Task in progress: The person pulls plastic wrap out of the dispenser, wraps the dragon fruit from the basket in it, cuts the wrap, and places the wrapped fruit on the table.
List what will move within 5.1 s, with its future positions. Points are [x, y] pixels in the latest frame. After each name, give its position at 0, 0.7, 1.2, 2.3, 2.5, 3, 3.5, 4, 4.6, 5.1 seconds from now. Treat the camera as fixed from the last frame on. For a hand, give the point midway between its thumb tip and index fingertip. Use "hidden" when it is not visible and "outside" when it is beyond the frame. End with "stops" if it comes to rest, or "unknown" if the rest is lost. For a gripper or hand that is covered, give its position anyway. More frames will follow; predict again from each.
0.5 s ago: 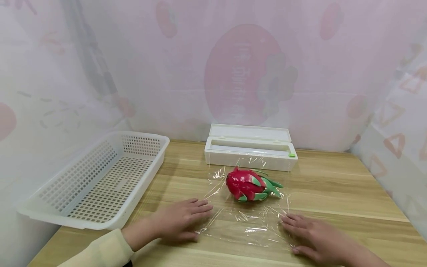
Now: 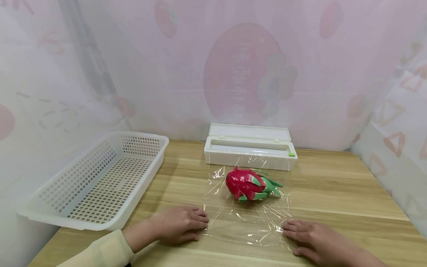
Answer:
clear plastic wrap sheet: [247, 206] [247, 205] [246, 203] [249, 181] stops
left hand: [199, 230] [195, 229] [196, 220] [200, 187] [201, 183] [215, 189] [227, 220] [229, 204] [230, 199] [230, 198]
right hand: [280, 241] [278, 237] [281, 232] [286, 195] [285, 192] [286, 191] [286, 190] [286, 189] [291, 185] [267, 205]

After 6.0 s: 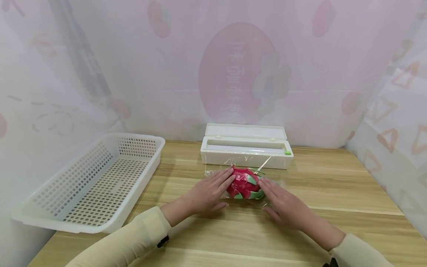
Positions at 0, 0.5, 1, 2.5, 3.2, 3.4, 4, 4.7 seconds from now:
left hand: [226, 191] [227, 187] [228, 182] [232, 178] [231, 174] [232, 176] [231, 180] [230, 182]
right hand: [254, 194] [252, 189] [251, 186] [247, 178] [248, 178] [248, 179] [248, 182] [248, 185]

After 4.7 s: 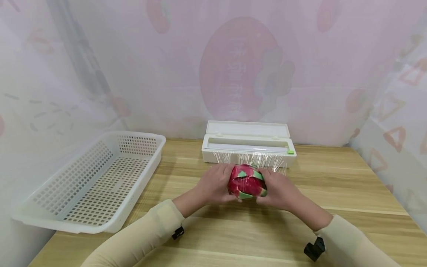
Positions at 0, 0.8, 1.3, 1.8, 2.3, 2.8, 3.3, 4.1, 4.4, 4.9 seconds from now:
red and green dragon fruit: [248, 182] [249, 181] [249, 181] [251, 180] [252, 179] [253, 175] [251, 172] [251, 172] [252, 172] [254, 174]
clear plastic wrap sheet: [249, 174] [250, 174] [251, 174] [252, 174] [254, 173] [256, 171] [255, 169] [255, 170] [256, 170] [263, 173]
left hand: [232, 181] [234, 182] [235, 181] [237, 180] [238, 178] [240, 172] [239, 166] [238, 165] [236, 163] [240, 156]
right hand: [250, 184] [252, 184] [253, 183] [254, 182] [255, 182] [255, 180] [256, 174] [258, 172] [259, 173] [271, 166]

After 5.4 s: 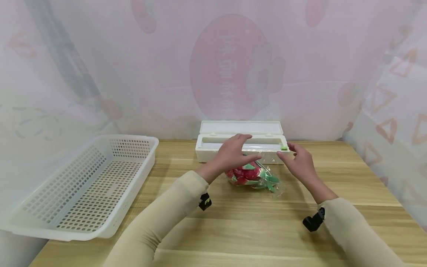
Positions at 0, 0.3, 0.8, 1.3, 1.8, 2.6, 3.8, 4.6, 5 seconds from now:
left hand: [251, 146] [263, 145] [272, 141] [273, 144] [274, 149] [274, 148] [270, 149] [260, 148] [255, 147]

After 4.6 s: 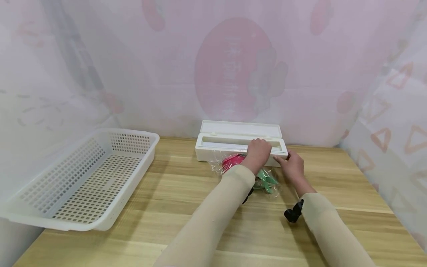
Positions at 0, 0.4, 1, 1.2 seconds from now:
left hand: [259, 149] [254, 149] [240, 147] unknown

